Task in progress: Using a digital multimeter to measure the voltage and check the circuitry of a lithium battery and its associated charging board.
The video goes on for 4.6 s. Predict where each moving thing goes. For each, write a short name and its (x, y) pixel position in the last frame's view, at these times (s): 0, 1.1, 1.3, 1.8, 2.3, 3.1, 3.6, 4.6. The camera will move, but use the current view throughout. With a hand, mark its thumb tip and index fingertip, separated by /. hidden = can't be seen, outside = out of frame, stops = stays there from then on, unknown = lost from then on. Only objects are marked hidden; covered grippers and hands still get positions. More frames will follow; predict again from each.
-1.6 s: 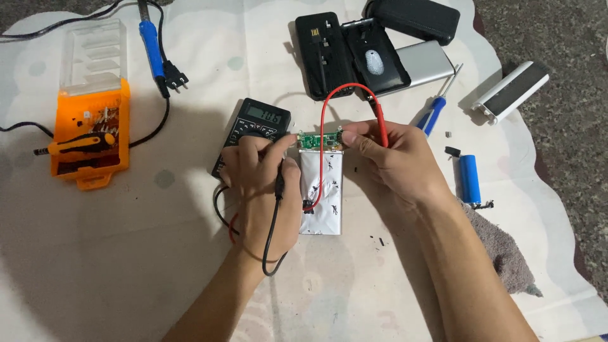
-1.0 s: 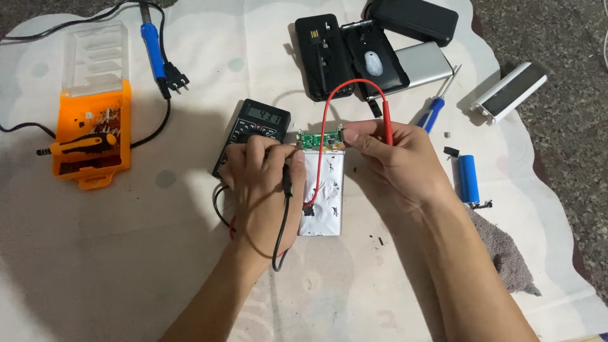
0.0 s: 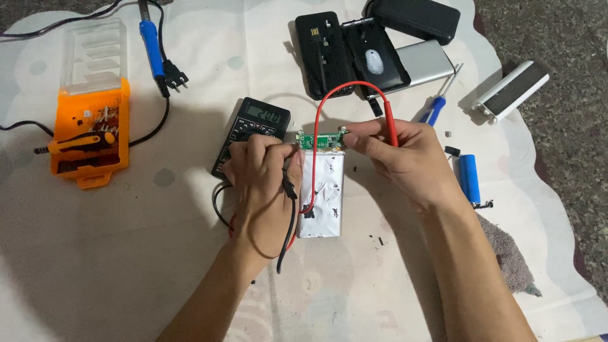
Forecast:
silver pouch battery with green circuit board: (321, 187) (321, 187) (324, 187) (325, 189) (323, 201) stops
red multimeter probe: (391, 128) (389, 131) (389, 131) (389, 128) (376, 140) (388, 136) (396, 128) (384, 133)
black multimeter probe: (288, 182) (289, 184) (293, 187) (295, 189) (304, 196) (299, 195) stops
left hand: (301, 156)/(294, 163) (296, 157)/(294, 161) (268, 187)/(298, 161) (266, 197)/(296, 173) (285, 193)/(302, 181) (298, 168)/(301, 166) (294, 169)/(303, 172) (288, 172)/(302, 168)
right hand: (348, 146)/(347, 133) (346, 155)/(344, 126) (344, 153)/(347, 130) (345, 156)/(346, 125) (346, 178)/(341, 144) (352, 159)/(345, 159) (362, 151)/(355, 147) (346, 165)/(343, 154)

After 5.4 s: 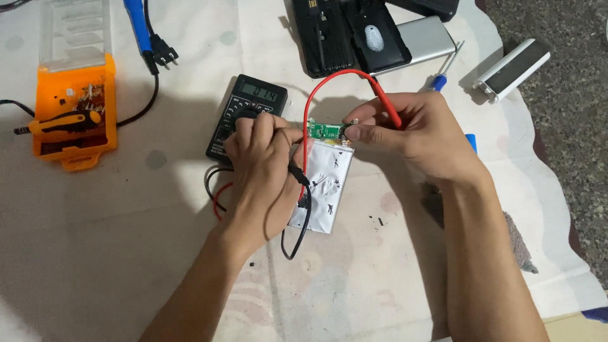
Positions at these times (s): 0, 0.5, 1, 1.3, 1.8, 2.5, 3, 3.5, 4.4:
red multimeter probe: (389, 106) (393, 105) (391, 103) (394, 106) (391, 113) (378, 110) (374, 110) stops
black multimeter probe: (297, 173) (297, 173) (298, 174) (285, 167) (288, 180) (292, 186) stops
left hand: (281, 167)/(303, 147) (270, 180)/(302, 146) (293, 152)/(301, 147) (296, 141)/(298, 143) (315, 140)/(315, 141) (315, 144)/(313, 131) (311, 144)/(311, 129) stops
right hand: (349, 133)/(346, 129) (350, 134)/(349, 125) (349, 130)/(348, 123) (363, 146)/(348, 121) (354, 157)/(345, 126) (345, 155)/(336, 131) (340, 155)/(331, 129) stops

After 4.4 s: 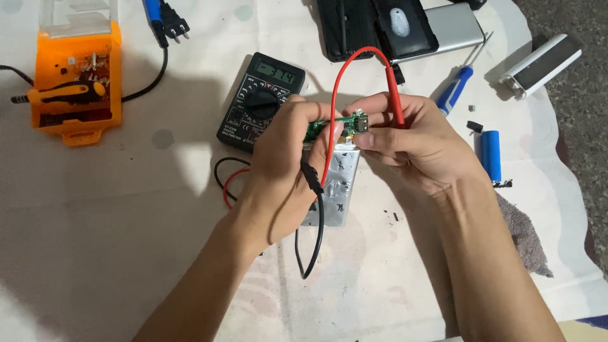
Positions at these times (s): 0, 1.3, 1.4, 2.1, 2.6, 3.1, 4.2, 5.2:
silver pouch battery with green circuit board: (334, 174) (331, 173) (331, 173) (334, 169) (331, 167) (329, 167) (326, 171) (323, 169)
red multimeter probe: (396, 100) (397, 100) (396, 101) (389, 107) (397, 105) (410, 107) (397, 132) (386, 132)
black multimeter probe: (310, 176) (306, 172) (306, 172) (319, 188) (297, 163) (290, 158) (280, 147) (261, 142)
left hand: (331, 129)/(332, 115) (327, 126)/(325, 113) (328, 126)/(324, 113) (329, 125)/(330, 118) (323, 120)/(321, 114) (320, 120)/(319, 114) (314, 122)/(313, 108) (316, 118)/(319, 104)
right hand: (357, 143)/(347, 117) (356, 138)/(351, 111) (351, 140)/(343, 112) (346, 135)/(338, 116) (349, 132)/(352, 112) (353, 126)/(355, 103) (340, 132)/(346, 119) (335, 136)/(343, 123)

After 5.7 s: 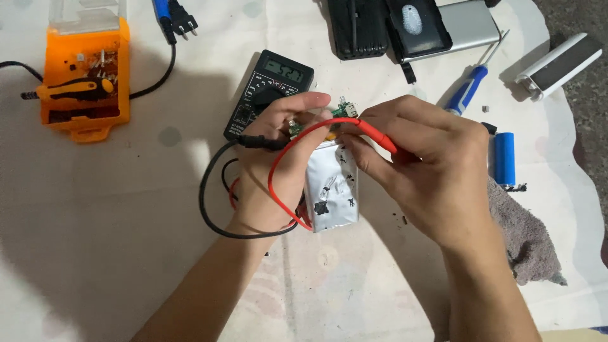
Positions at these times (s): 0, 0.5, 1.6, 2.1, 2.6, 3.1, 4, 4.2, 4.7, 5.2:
silver pouch battery with green circuit board: (331, 174) (335, 179) (337, 183) (336, 183) (338, 180) (339, 177) (341, 177) (342, 182) (348, 181) (341, 169)
red multimeter probe: (384, 141) (376, 134) (379, 140) (380, 140) (423, 128) (419, 128) (406, 112) (397, 113) (390, 114) (403, 107)
black multimeter probe: (265, 143) (276, 146) (279, 145) (279, 145) (282, 154) (280, 160) (280, 157) (281, 159) (280, 155) (273, 160)
left hand: (326, 124)/(327, 104) (326, 125)/(332, 110) (329, 128)/(333, 107) (334, 130)/(333, 106) (336, 127)/(334, 107) (342, 127)/(335, 107) (343, 125)/(341, 108) (350, 132)/(355, 119) (354, 138)/(359, 128) (348, 128)/(349, 120)
right hand: (343, 142)/(348, 135) (344, 139)/(351, 136) (352, 140)/(363, 137) (351, 147)/(362, 145) (365, 135)/(373, 134) (363, 140)/(365, 139) (369, 146)/(372, 140) (377, 156)/(383, 158) (381, 157)/(386, 161) (372, 142)/(380, 137)

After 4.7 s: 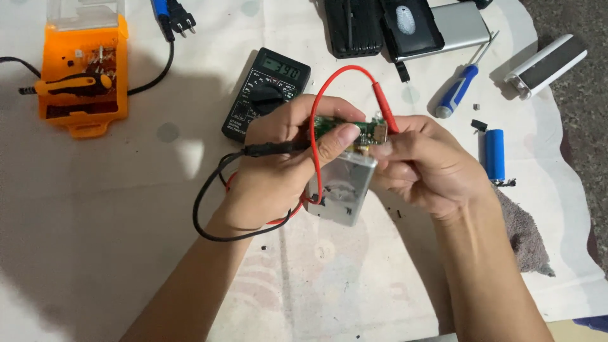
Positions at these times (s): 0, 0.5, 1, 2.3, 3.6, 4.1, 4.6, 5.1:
silver pouch battery with green circuit board: (345, 175) (338, 163) (338, 163) (343, 168) (352, 159) stops
red multimeter probe: (386, 109) (398, 103) (401, 105) (389, 114) (407, 105) (440, 86) (411, 106) (413, 104)
black multimeter probe: (279, 148) (273, 152) (282, 155) (268, 143) (273, 133) (298, 121) (323, 132) (329, 134)
left hand: (352, 130)/(356, 122) (346, 120)/(346, 114) (353, 129)/(346, 112) (336, 116)/(337, 118) (329, 113)/(311, 123) (326, 120)/(324, 118) (345, 129)/(343, 123) (351, 127)/(348, 121)
right hand: (377, 151)/(382, 156) (368, 136)/(376, 132) (365, 134)/(368, 135) (356, 139)/(343, 127) (386, 106)/(380, 129) (427, 72)/(410, 100) (401, 100)/(394, 109) (403, 100)/(396, 105)

